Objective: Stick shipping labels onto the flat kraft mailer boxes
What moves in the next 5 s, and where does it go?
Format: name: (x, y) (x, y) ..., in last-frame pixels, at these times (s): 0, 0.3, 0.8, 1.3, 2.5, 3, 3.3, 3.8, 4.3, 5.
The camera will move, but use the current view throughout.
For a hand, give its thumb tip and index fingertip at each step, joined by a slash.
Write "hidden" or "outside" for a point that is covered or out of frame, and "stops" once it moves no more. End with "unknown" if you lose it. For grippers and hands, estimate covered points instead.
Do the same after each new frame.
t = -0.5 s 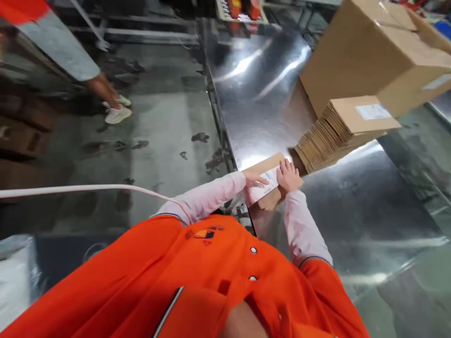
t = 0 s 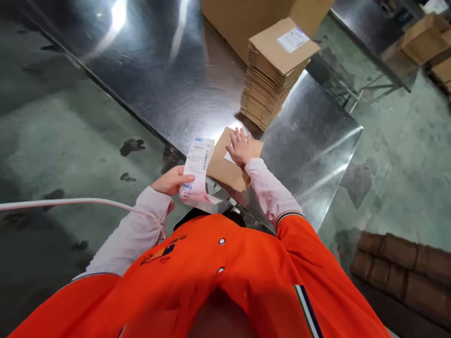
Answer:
strip of white shipping labels: (197, 171) (221, 153) (228, 143) (229, 190) (218, 199) (230, 165) (239, 140) (225, 173) (231, 177) hidden
flat kraft mailer box: (234, 159) (240, 162) (275, 166) (285, 184) (285, 184) (285, 184) (285, 184) (285, 184) hidden hidden
flat kraft mailer box: hidden hidden (238, 159) (238, 159) (238, 159) (240, 161) (274, 161) (283, 180) stops
left hand: (199, 179)/(202, 174) (220, 151)/(220, 146) (238, 155)/(233, 149) (243, 186)/(235, 182) (217, 208)/(216, 204) unknown
right hand: (228, 146)/(232, 132) (231, 160)/(232, 148) (284, 179)/(285, 177) (235, 187)/(235, 182) (232, 146)/(237, 135) (245, 172)/(258, 169) (283, 179)/(281, 177) (222, 181)/(226, 176) (237, 157)/(237, 158) (230, 148)/(236, 138)

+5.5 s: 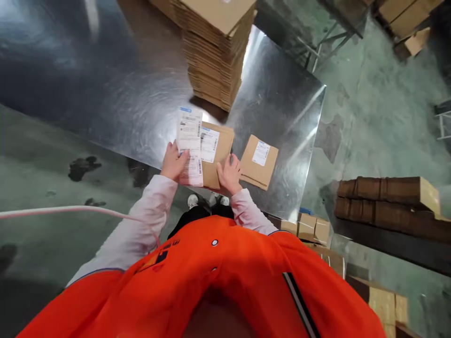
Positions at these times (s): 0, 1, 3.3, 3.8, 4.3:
strip of white shipping labels: hidden (205, 176) (211, 188) (211, 178) (208, 166)
flat kraft mailer box: (210, 155) (262, 162) hidden hidden hidden
right hand: (219, 162)/(229, 154) (206, 162)/(205, 162) (210, 184)/(214, 169) (213, 166)/(211, 166) (214, 131)/(217, 131)

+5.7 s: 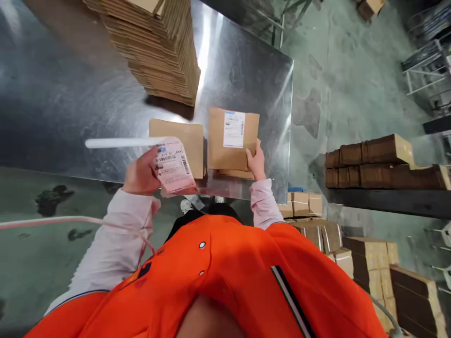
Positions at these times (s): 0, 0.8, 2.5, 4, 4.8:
strip of white shipping labels: (171, 164) (175, 176) (159, 146) (178, 168) (153, 212)
flat kraft mailer box: (233, 140) (239, 148) (239, 148) hidden hidden
flat kraft mailer box: (178, 147) (178, 147) (191, 147) (242, 147) (242, 147)
left hand: (162, 147)/(166, 150) (172, 169)/(171, 175) (156, 148)/(162, 150) (181, 170)/(182, 169) (145, 217)/(149, 217)
right hand: (237, 149)/(248, 140) (173, 165)/(171, 166) (204, 157)/(214, 148) (180, 126)/(184, 126) (160, 143)/(163, 128)

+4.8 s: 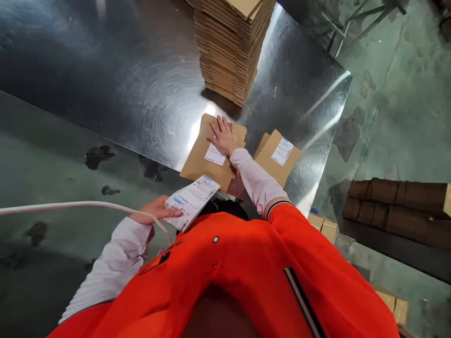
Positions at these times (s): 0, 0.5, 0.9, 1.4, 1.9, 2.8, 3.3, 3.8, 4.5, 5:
strip of white shipping labels: (190, 202) (197, 167) (206, 154) (219, 177) (219, 177) (205, 193) (213, 178) (225, 156) (219, 177) (219, 164)
flat kraft mailer box: (214, 153) (221, 154) (269, 152) (279, 158) (279, 158) (279, 158) (279, 158) hidden hidden hidden
flat kraft mailer box: hidden hidden (221, 146) (221, 146) (221, 146) (221, 146) (223, 149) (276, 158) (282, 160) (282, 160)
left hand: (185, 206)/(184, 204) (197, 159)/(194, 165) (214, 168)/(208, 164) (224, 175)/(218, 168) (225, 171)/(218, 170) (207, 206)/(204, 206) unknown
right hand: (206, 136)/(211, 122) (230, 160)/(239, 153) (277, 161)/(286, 156) (217, 183)/(220, 174) (221, 156)/(221, 157) (208, 137)/(212, 125) (230, 161)/(241, 154) (260, 170)/(265, 162) (220, 163)/(220, 163) (228, 124)/(230, 125)

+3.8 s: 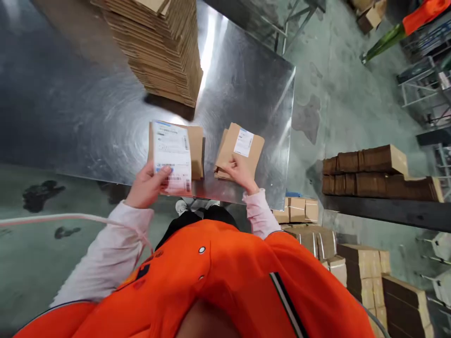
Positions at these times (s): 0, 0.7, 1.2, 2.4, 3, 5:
strip of white shipping labels: (172, 157) (178, 182) (179, 169) hidden (183, 185) (195, 158)
flat kraft mailer box: (181, 151) (181, 151) (181, 151) (204, 140) (249, 155) (249, 155)
flat kraft mailer box: hidden hidden hidden hidden (172, 152) (219, 146)
left hand: (177, 168)/(173, 163) (174, 168)/(168, 178) (181, 177)/(181, 175) unknown
right hand: (221, 165)/(226, 157) (175, 167)/(176, 168) (182, 127)/(185, 128) (232, 148)/(236, 138) (180, 187)/(182, 180) (237, 159)/(242, 149)

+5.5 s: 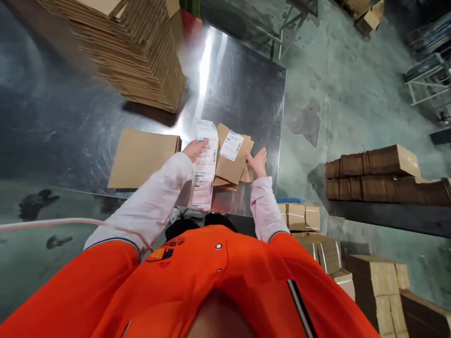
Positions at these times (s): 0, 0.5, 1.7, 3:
strip of white shipping labels: (204, 166) (165, 198) (139, 182) (131, 163)
flat kraft mailer box: (144, 160) (144, 160) (144, 160) (161, 162)
left hand: (210, 143)/(209, 145) (158, 194)/(158, 191) (142, 171)/(135, 175) (127, 160)/(126, 161)
right hand: (244, 151)/(248, 152) (159, 201)/(163, 197) (135, 169)/(145, 168) (171, 171)/(183, 162)

